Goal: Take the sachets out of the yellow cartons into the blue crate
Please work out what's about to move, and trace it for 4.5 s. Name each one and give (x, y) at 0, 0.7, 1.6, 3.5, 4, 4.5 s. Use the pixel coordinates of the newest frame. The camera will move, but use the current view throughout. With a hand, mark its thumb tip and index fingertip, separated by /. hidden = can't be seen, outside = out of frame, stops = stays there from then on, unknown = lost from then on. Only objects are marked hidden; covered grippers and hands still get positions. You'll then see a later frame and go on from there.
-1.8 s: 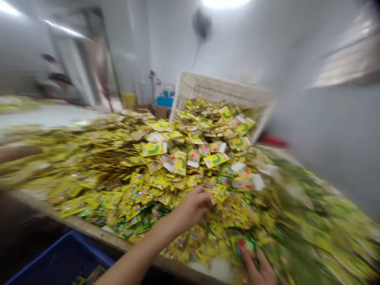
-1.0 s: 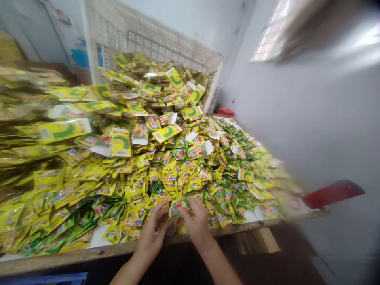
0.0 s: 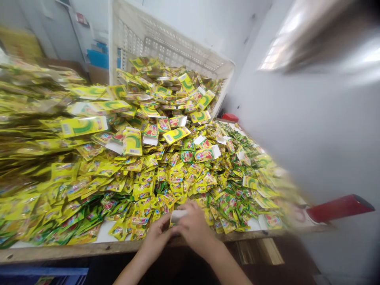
green and yellow sachets: hidden hidden hidden hidden (230, 201) (190, 222)
left hand: (180, 226)/(181, 217) (173, 213)/(171, 206) (173, 219)/(174, 211) unknown
right hand: (175, 226)/(176, 227) (181, 205)/(176, 205) (176, 212)/(177, 210) (232, 205)/(233, 204) (230, 201)/(230, 201) (200, 215)/(192, 221)

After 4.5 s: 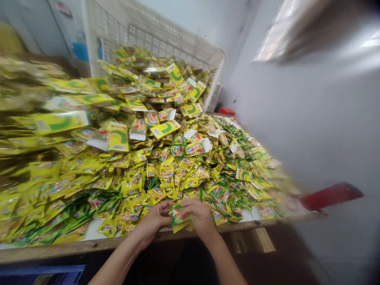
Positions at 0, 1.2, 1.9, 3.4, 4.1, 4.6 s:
yellow carton: (197, 148) (197, 160) (175, 213) (173, 217) (161, 215) hidden
green and yellow sachets: (180, 217) (210, 198) (179, 200) hidden hidden hidden
green and yellow sachets: hidden hidden hidden hidden (216, 189) (190, 215)
left hand: (176, 220)/(176, 209) (197, 169)/(197, 157) (180, 210)/(175, 201) (170, 207)/(174, 203) (160, 212)/(163, 204) unknown
right hand: (190, 209)/(181, 215) (208, 199)/(206, 195) (180, 203)/(179, 200) (174, 204)/(175, 203) (212, 190)/(212, 186) (194, 210)/(195, 208)

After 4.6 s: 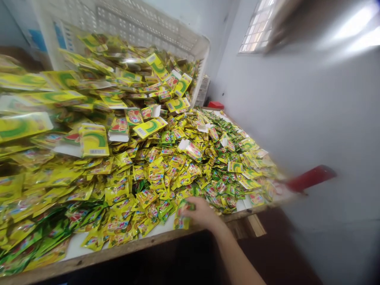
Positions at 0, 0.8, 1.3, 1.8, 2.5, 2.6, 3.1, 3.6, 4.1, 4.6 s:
yellow carton: (191, 150) (191, 150) (199, 151) (161, 208) (156, 226) (156, 227) (156, 230) (156, 233) (152, 231) (151, 220)
green and yellow sachets: (185, 215) (182, 220) (179, 222) (187, 196) (156, 211) (159, 208) hidden hidden hidden hidden
right hand: (189, 209)/(190, 207) (182, 221)/(181, 210) (183, 224)/(181, 206) (187, 197)/(188, 191) (160, 208)/(157, 210) (158, 207)/(157, 209) unknown

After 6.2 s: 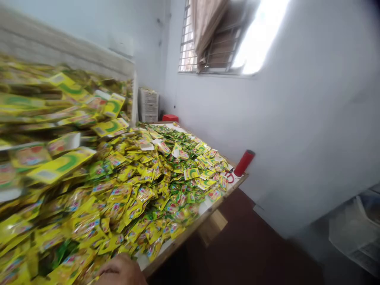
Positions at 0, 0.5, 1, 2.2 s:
yellow carton: (191, 173) (191, 173) (191, 173) (146, 186)
bunch of yellow cartons: (205, 181) (205, 181) (203, 181) (171, 186)
right hand: outside (224, 172)/(228, 169) (210, 174)/(216, 169) unknown

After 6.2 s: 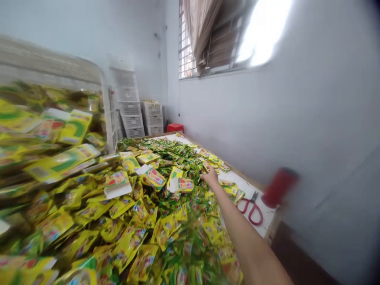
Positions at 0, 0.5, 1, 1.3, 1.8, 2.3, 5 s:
right hand: (200, 175)/(204, 165) (191, 174)/(194, 174) (185, 216)/(186, 207) outside outside outside outside

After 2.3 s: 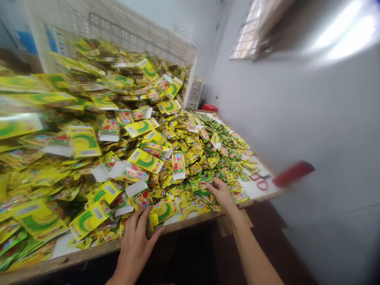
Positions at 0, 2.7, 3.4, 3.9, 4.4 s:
yellow carton: (164, 211) (134, 249) (151, 233) (151, 233) (155, 241)
green and yellow sachets: hidden (197, 196) (189, 198) (161, 220) (165, 218)
left hand: (160, 224)/(150, 206) (147, 242)/(140, 230) (150, 239)/(148, 222) (147, 236)/(145, 220) (146, 245)/(150, 226)
right hand: (207, 184)/(208, 186) (191, 196)/(194, 194) (181, 199)/(185, 196) (158, 224)/(164, 229) (159, 226)/(168, 229)

